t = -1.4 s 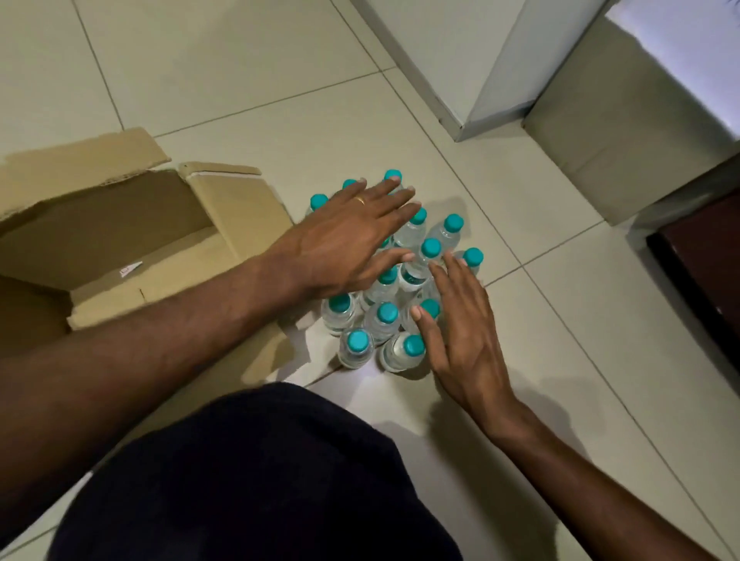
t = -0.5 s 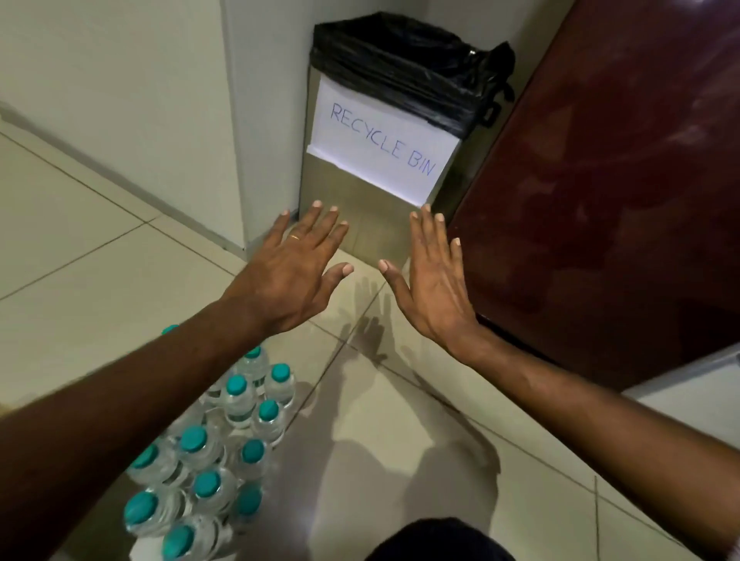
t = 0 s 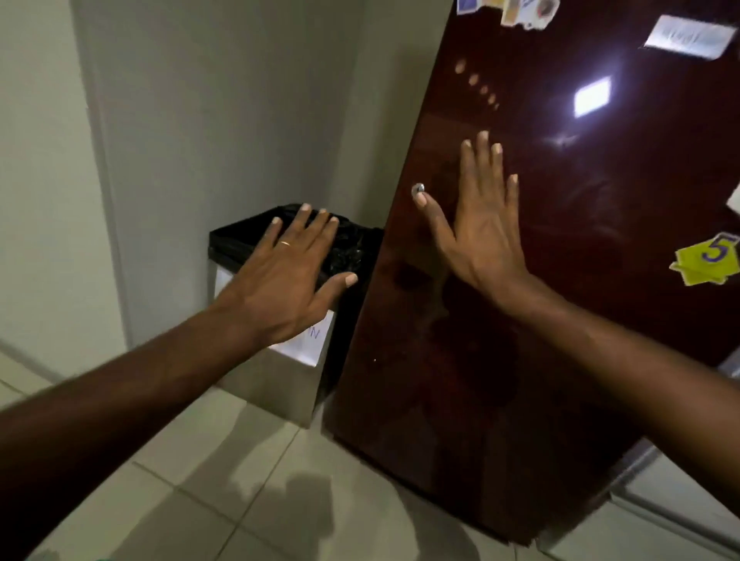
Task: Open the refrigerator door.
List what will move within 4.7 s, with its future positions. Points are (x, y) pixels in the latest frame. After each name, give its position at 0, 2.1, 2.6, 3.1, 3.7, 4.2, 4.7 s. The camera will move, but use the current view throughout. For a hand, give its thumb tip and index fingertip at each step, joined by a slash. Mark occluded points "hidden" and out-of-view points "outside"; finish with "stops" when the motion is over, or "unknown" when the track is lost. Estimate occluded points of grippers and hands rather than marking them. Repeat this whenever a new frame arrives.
maroon refrigerator door: (543, 266) (621, 265) hidden hidden hidden outside outside
left hand: (355, 266)/(336, 208) outside unknown
right hand: (432, 185)/(481, 134) outside unknown

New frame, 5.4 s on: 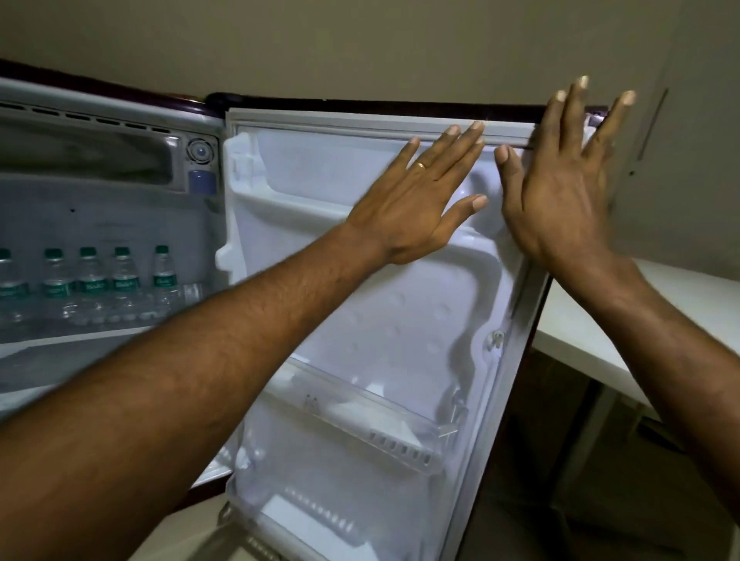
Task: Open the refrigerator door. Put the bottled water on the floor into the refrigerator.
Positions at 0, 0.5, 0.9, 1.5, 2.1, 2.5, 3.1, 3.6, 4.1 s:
small water bottle with teal cap: (9, 289) (9, 289) (9, 289) (9, 289) (9, 289) (9, 289) (10, 286) outside outside
small water bottle with teal cap: (57, 289) (57, 289) (57, 289) (57, 289) (57, 289) (57, 289) (53, 281) (34, 290) (23, 298)
left hand: (470, 196)/(471, 141) (116, 343)/(124, 272) outside (21, 322)/(12, 284) (17, 277)/(6, 245) (21, 251)/(11, 223) (12, 267)/(18, 248) outside outside
right hand: (509, 146)/(572, 101) (160, 365)/(203, 291) (82, 377)/(114, 316) (60, 325)/(89, 287) (48, 275)/(63, 247) (44, 256)/(47, 228) (44, 259)/(52, 246) (24, 263)/(28, 253) (11, 269)/(12, 258)

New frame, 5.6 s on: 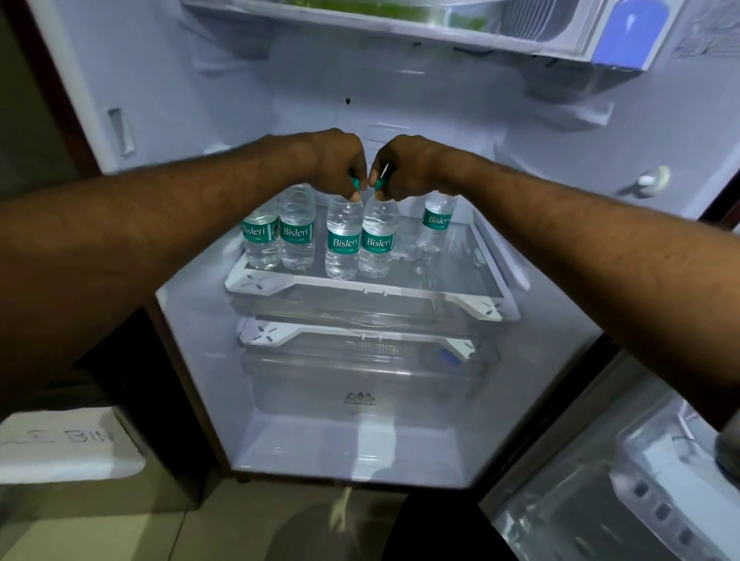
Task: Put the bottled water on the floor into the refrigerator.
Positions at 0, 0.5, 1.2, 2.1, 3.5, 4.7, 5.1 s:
small water bottle with teal cap: (378, 232) (376, 231) (375, 233) (376, 234) (394, 236) stops
small water bottle with teal cap: (436, 217) (436, 217) (430, 222) (428, 241) (438, 252) stops
left hand: (360, 195)/(362, 180) (368, 193)/(369, 169) (384, 193)/(389, 172) (397, 192)/(380, 176) (229, 281)/(229, 222) outside outside
right hand: (377, 194)/(374, 180) (382, 156)/(388, 152) (425, 186)/(435, 170) (429, 197)/(436, 182) (254, 238)/(273, 204) outside outside

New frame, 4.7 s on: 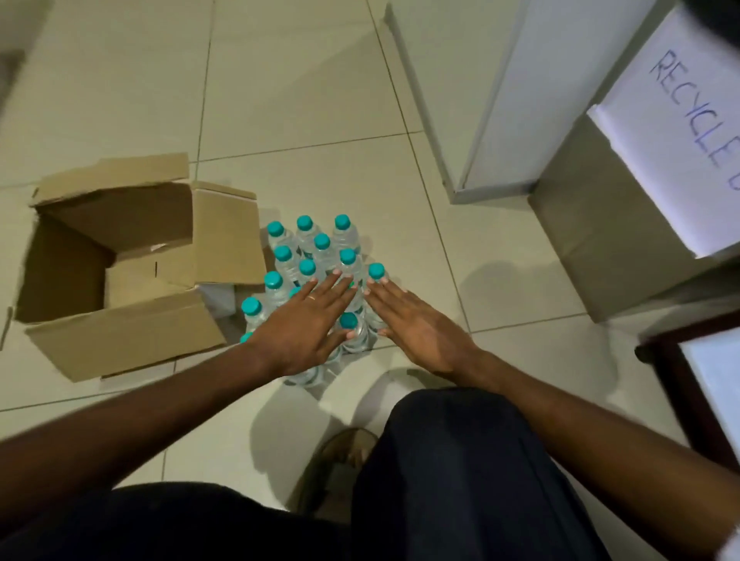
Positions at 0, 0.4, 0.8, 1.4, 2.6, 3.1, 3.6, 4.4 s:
small water bottle with teal cap: (354, 333) (355, 337) (389, 304) hidden hidden hidden outside hidden
small water bottle with teal cap: hidden (379, 319) (442, 309) hidden hidden hidden outside hidden
left hand: (354, 328)/(356, 282) (355, 332)/(364, 307) (399, 288)/(406, 267) unknown
right hand: (384, 329)/(371, 288) (387, 318)/(368, 300) (449, 294)/(444, 271) unknown

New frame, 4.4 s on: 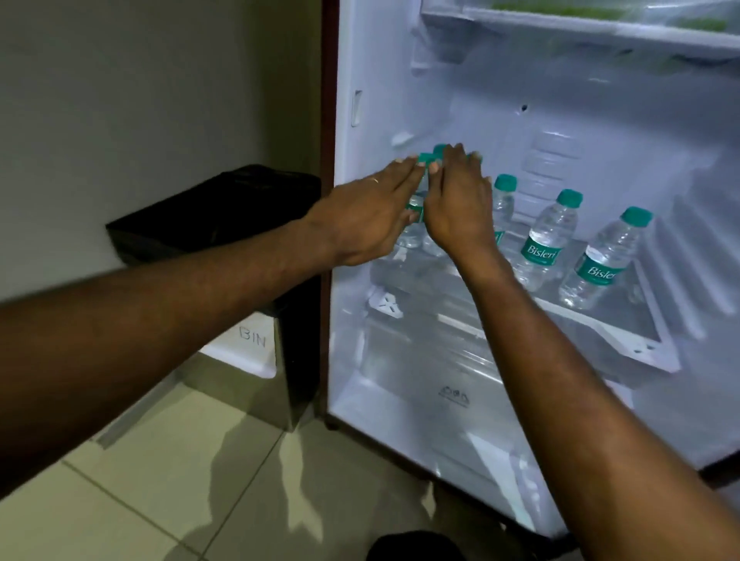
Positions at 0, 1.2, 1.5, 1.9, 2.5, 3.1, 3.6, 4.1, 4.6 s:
small water bottle with teal cap: outside outside outside outside outside (227, 412) (427, 145) (523, 138) (525, 188)
small water bottle with teal cap: outside outside outside outside outside (270, 431) (491, 173) (570, 127) (554, 182)
left hand: (412, 213)/(416, 163) outside outside outside outside (238, 399)/(255, 370) (456, 146)/(458, 125) (561, 125)/(556, 124) (549, 165)/(543, 151)
right hand: (438, 169)/(445, 153) outside outside outside outside (297, 386)/(282, 355) (525, 162)/(543, 119) (590, 114)/(590, 87) (558, 148)/(572, 126)

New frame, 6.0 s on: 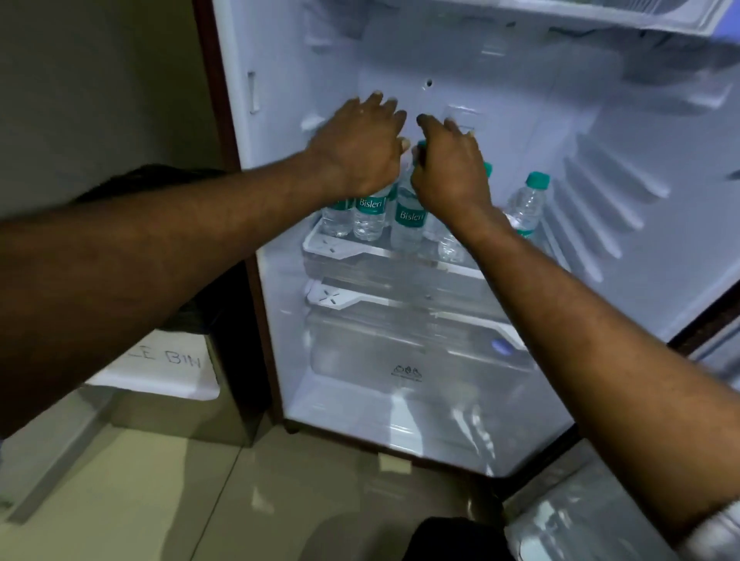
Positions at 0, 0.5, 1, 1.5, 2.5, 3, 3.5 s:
small water bottle with teal cap: outside outside outside outside outside outside (131, 542)
small water bottle with teal cap: outside outside outside outside outside outside (202, 490)
left hand: (400, 142)/(394, 115) (295, 244)/(296, 190) outside outside outside outside (151, 536)/(153, 495)
right hand: (418, 152)/(424, 113) (320, 220)/(334, 180) (51, 470)/(55, 400) outside outside outside (205, 474)/(191, 450)

